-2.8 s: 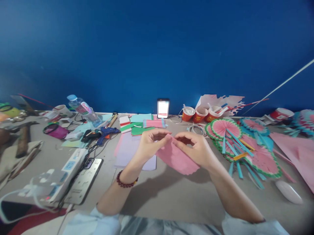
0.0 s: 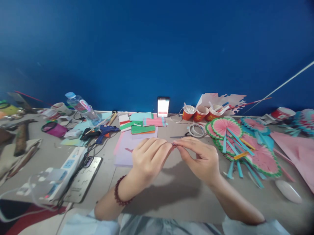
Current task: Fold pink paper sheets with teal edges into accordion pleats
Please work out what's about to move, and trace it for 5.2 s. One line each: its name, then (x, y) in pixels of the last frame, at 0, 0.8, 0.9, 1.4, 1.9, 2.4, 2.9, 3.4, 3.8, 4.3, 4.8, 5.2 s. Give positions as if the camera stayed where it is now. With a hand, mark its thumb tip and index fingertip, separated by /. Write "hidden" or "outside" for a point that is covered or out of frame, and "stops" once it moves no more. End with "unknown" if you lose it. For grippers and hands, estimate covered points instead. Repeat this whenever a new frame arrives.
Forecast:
pink pleated paper with teal edge: (174, 145) (165, 165) (166, 159) (172, 153) (172, 151) (172, 157) (173, 148) (174, 146) (174, 149) (166, 138) (168, 141) (171, 139)
left hand: (170, 148)/(171, 149) (172, 141)/(172, 143) (170, 138)/(170, 139) (168, 134)/(165, 136) (168, 137)/(167, 132) (167, 135)/(169, 131) (169, 138)/(169, 129) (170, 139)/(168, 140) (170, 140)/(167, 141) (153, 124)/(150, 128) (155, 125)/(150, 130) (156, 124)/(151, 132)
right hand: (179, 147)/(173, 145) (176, 141)/(173, 140) (174, 143)/(173, 136) (175, 139)/(172, 141) (173, 139)/(172, 141) (173, 142)/(171, 144) (175, 142)/(173, 142) (177, 142)/(174, 142) (178, 141)/(175, 144) (184, 137)/(181, 132) (186, 132)/(184, 130) (188, 131)/(186, 128)

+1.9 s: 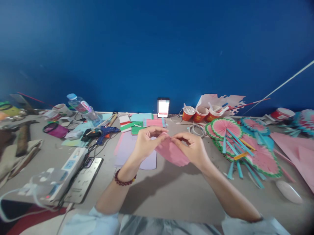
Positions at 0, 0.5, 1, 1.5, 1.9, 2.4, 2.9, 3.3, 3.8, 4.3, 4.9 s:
pink pleated paper with teal edge: (172, 151) (172, 156) (173, 148) (174, 146) (174, 149) (166, 138) (168, 141) (171, 139) (170, 139) (172, 136) (171, 141)
left hand: (168, 137)/(167, 132) (167, 135)/(169, 131) (169, 138)/(169, 129) (170, 139)/(168, 139) (170, 140)/(167, 141) (153, 124)/(151, 128) (155, 125)/(150, 130) (156, 125)/(151, 132) (155, 123)/(151, 131) (156, 125)/(155, 129) (156, 127)/(155, 128)
right hand: (173, 139)/(172, 141) (173, 141)/(171, 144) (175, 141)/(172, 142) (177, 142)/(174, 142) (178, 141)/(175, 143) (183, 136)/(181, 132) (185, 132)/(183, 130) (187, 131)/(185, 128) (189, 131)/(186, 127) (191, 128)/(191, 122) (192, 127)/(192, 122)

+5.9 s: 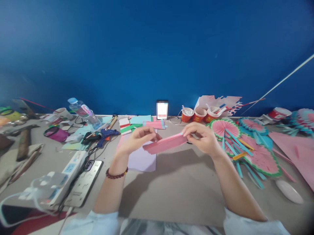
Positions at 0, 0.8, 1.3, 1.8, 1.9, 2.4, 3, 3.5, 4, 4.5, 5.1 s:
pink pleated paper with teal edge: (166, 143) (173, 143) (175, 140) (173, 147) (173, 147) (173, 146) (174, 149) (174, 148) (173, 145) (172, 142) (171, 141)
left hand: (156, 136)/(158, 139) (173, 142)/(174, 144) (172, 143)/(176, 143) (170, 144)/(174, 145) (170, 145)/(174, 146) (174, 147)/(175, 147) (173, 148)/(173, 148) (174, 150)/(173, 150) (171, 145)/(174, 146) (171, 145)/(173, 146) (165, 141)/(166, 142)
right hand: (187, 135)/(185, 137) (177, 144)/(175, 141) (180, 145)/(175, 145) (180, 146)/(175, 147) (180, 146)/(174, 147) (181, 146)/(175, 145) (181, 148)/(177, 148) (177, 150)/(175, 148) (182, 142)/(181, 143) (176, 145)/(174, 144) (183, 138)/(181, 138)

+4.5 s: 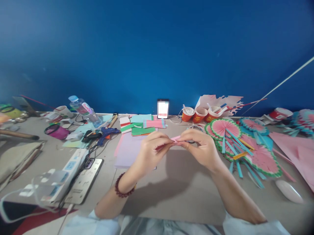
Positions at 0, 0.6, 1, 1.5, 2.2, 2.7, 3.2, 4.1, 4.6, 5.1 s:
pink pleated paper with teal edge: (174, 140) (173, 139) (175, 138) (173, 137) (170, 142) (172, 149) (172, 147) (174, 144) (173, 142) (172, 143)
left hand: (173, 143)/(175, 144) (166, 139)/(168, 140) (170, 141)/(172, 141) (161, 136)/(160, 134) (168, 142)/(160, 135) (170, 148)/(168, 133) (168, 146)/(170, 131) (167, 148)/(174, 140) (170, 149)/(173, 131) (168, 146)/(173, 148)
right hand: (178, 143)/(176, 142) (185, 137)/(183, 136) (180, 141)/(176, 141) (186, 136)/(183, 137) (176, 140)/(172, 142) (180, 145)/(175, 145) (179, 146)/(176, 145) (178, 146)/(178, 147) (179, 146)/(176, 147) (175, 146)/(173, 144)

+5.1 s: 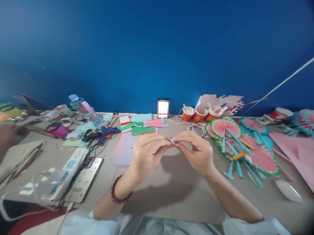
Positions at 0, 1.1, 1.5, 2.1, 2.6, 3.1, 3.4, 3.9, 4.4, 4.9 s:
pink pleated paper with teal edge: (172, 142) (173, 141) (171, 142) (171, 153) (162, 143) (171, 142) (171, 143) (173, 142) (170, 145) (170, 145)
left hand: (168, 144)/(173, 147) (171, 149)/(175, 147) (167, 143)/(172, 146) (167, 135)/(166, 137) (157, 125)/(156, 128) (161, 130)/(158, 132) (162, 130)/(159, 132) (159, 134)/(158, 135) (163, 136)/(162, 138) (164, 136)/(163, 137)
right hand: (176, 144)/(174, 143) (176, 143)/(175, 146) (174, 144)/(171, 145) (169, 142)/(167, 139) (177, 138)/(177, 139) (181, 131)/(182, 132) (181, 132)/(181, 132) (182, 131)/(182, 132) (179, 135)/(179, 135) (180, 134)/(179, 135)

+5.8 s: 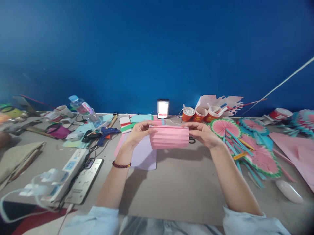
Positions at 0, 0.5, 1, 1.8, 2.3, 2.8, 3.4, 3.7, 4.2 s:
pink pleated paper with teal edge: (169, 137) (170, 147) (167, 153) (169, 140) (163, 138) (166, 139) (169, 143) (163, 144) (158, 140)
left hand: (156, 130)/(157, 126) (168, 135)/(170, 130) (169, 138)/(172, 139) (167, 144)/(170, 141) (167, 149)/(174, 146) (169, 150)/(176, 147) (169, 150)/(174, 148) (163, 139)/(164, 137) (151, 127)/(150, 126)
right hand: (188, 132)/(182, 127) (180, 133)/(174, 131) (177, 139)/(174, 137) (176, 143)/(171, 139) (177, 143)/(173, 143) (177, 146)/(175, 146) (175, 147)/(173, 141) (174, 152)/(171, 141) (181, 137)/(179, 134)

